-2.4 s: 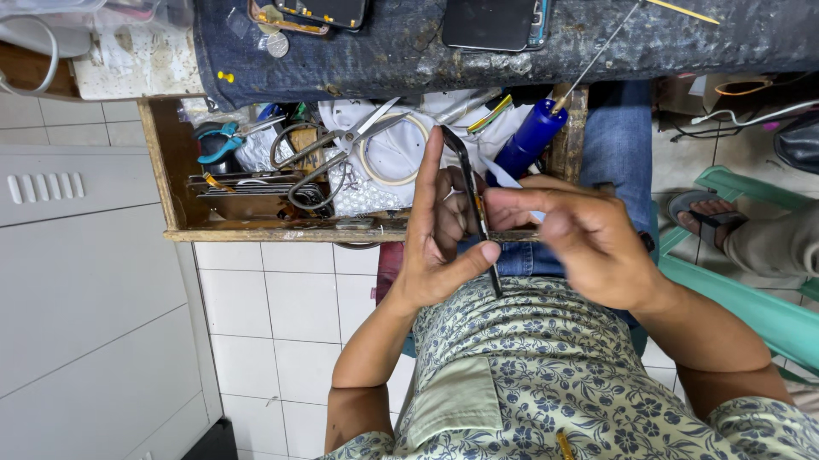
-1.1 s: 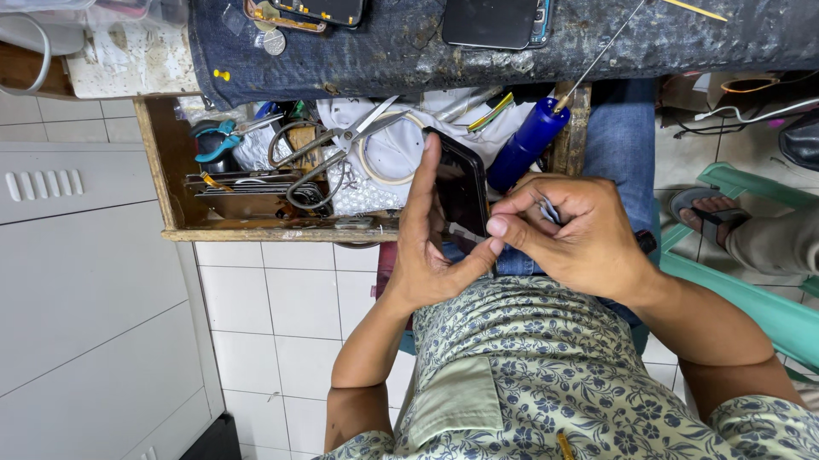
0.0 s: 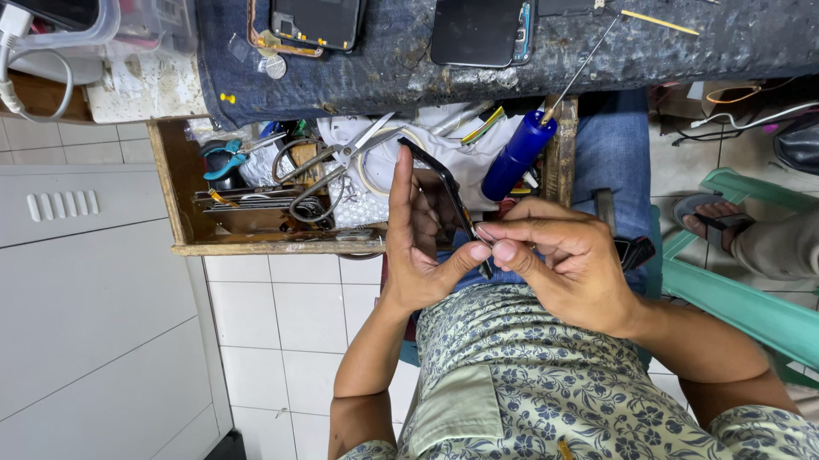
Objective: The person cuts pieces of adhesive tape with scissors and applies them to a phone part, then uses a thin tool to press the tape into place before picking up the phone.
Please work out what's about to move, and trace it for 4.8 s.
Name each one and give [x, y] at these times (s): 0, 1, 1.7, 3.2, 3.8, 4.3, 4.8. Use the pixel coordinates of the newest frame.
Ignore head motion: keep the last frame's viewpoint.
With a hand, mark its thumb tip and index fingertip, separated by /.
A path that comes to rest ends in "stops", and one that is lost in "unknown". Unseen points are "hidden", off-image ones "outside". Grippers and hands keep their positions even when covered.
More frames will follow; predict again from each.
black smartphone with exposed battery: [448, 204] [449, 205] [449, 205] [445, 217] [471, 230] [477, 228] [478, 220]
thin metal blade tool: [484, 238] [487, 238] [488, 237] [554, 216] [546, 216] [542, 215] [541, 210]
left hand: [488, 250]/[403, 156] [489, 251]/[407, 162] [493, 251]/[411, 158] [398, 217]/[477, 178] [478, 258]/[467, 177] [485, 261]/[468, 168] [493, 252]/[462, 167]
right hand: [500, 248]/[482, 228] [502, 249]/[487, 230] [507, 248]/[489, 229] [558, 225]/[539, 210] [483, 236]/[489, 152] [485, 244]/[485, 147] [496, 246]/[487, 143]

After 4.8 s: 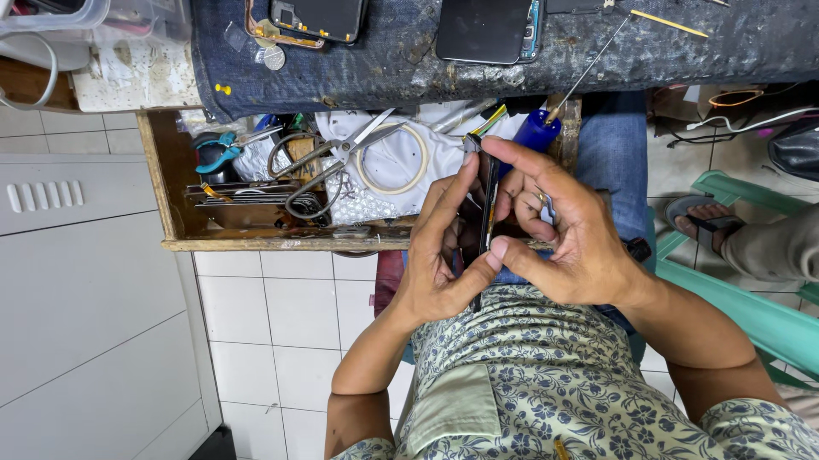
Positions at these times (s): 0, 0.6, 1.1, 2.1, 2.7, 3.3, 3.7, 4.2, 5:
black smartphone with exposed battery: [484, 220] [405, 197] [444, 202] [443, 197] [447, 193] [457, 208] [458, 207] [458, 204] [466, 211]
thin metal blade tool: [548, 211] [528, 239] [514, 259] [517, 263] [517, 266] [507, 256] [500, 248] [491, 239] [491, 235]
left hand: [498, 253]/[469, 166] [439, 217]/[328, 163] [456, 212]/[365, 160] [456, 225]/[369, 159] [479, 225]/[369, 154] [494, 252]/[398, 152] [494, 250]/[403, 153] [495, 255]/[405, 153] [498, 251]/[415, 147]
right hand: [501, 246]/[495, 142] [468, 279]/[478, 216] [495, 233]/[492, 209] [498, 238]/[493, 213] [493, 242]/[491, 216] [504, 243]/[487, 222] [509, 236]/[492, 219] stops

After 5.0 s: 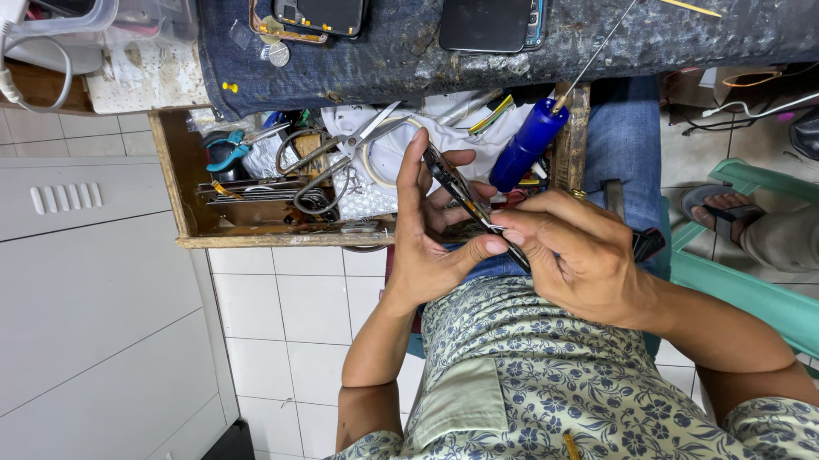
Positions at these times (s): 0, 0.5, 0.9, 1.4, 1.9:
thin metal blade tool: [498, 229] [497, 227] [498, 227] [510, 226] [519, 225]
left hand: [504, 245]/[420, 140] [505, 246]/[423, 137] [505, 246]/[425, 135] [495, 236]/[404, 140] [456, 231]/[423, 195]
right hand: [514, 226]/[500, 211] [513, 225]/[499, 208] [512, 226]/[498, 209] [502, 250]/[504, 205] [526, 227]/[513, 208]

